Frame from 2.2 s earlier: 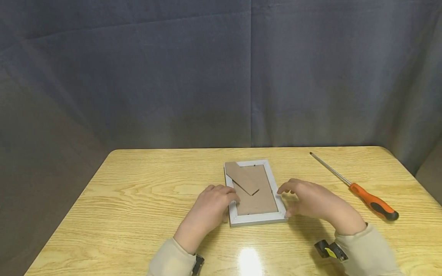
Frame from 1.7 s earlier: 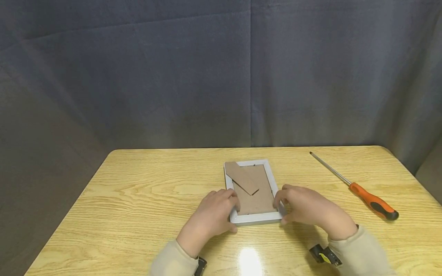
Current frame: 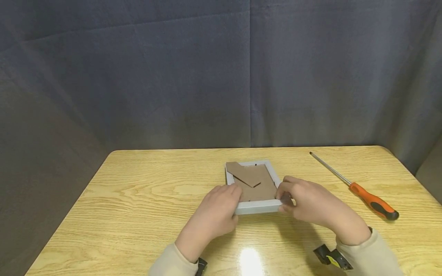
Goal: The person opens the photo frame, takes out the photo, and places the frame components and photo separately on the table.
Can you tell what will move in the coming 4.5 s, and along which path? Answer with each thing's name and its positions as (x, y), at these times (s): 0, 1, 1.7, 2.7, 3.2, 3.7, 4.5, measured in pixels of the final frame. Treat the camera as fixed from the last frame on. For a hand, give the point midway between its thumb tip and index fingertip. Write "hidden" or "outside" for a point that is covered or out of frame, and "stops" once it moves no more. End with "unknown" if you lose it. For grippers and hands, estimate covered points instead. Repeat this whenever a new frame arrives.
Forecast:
gray picture frame: (254, 187) (256, 182) (258, 182) (259, 180) (258, 179) (257, 178) (246, 177)
left hand: (235, 205) (235, 186) (231, 184) (234, 181) (234, 180) (234, 180) (224, 171)
right hand: (276, 200) (275, 180) (272, 181) (270, 175) (269, 175) (269, 175) (261, 167)

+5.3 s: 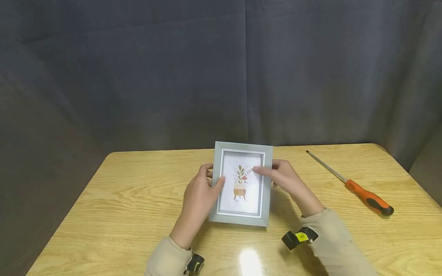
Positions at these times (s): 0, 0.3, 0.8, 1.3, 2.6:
gray picture frame: (241, 184) (238, 185) (234, 188) (222, 182) (215, 183)
white photo with plant illustration: (240, 184) (237, 185) (234, 188) (222, 183) (212, 185)
left hand: (220, 170) (217, 170) (214, 174) (204, 173) (197, 173)
right hand: (256, 167) (253, 168) (249, 170) (238, 167) (231, 167)

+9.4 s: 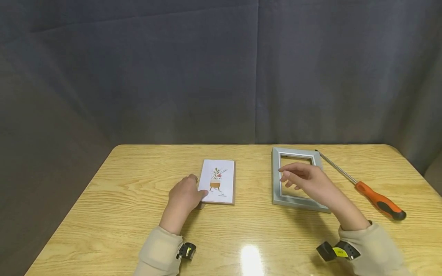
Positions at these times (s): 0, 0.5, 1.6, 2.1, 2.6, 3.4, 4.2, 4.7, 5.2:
white photo with plant illustration: (216, 181) (216, 181) (211, 180) (215, 180) (216, 179) (215, 179) (215, 178) (207, 176) (198, 164)
left hand: (203, 184) (203, 184) (198, 179) (204, 179) (207, 179) (200, 180) (198, 176) (190, 168) (185, 160)
right hand: (279, 169) (276, 174) (270, 179) stops

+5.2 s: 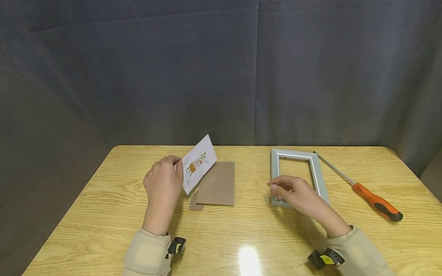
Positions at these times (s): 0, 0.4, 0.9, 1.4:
white photo with plant illustration: (197, 165) (207, 164) (218, 176) (218, 176)
left hand: (184, 160) (189, 162) (201, 167) (204, 174)

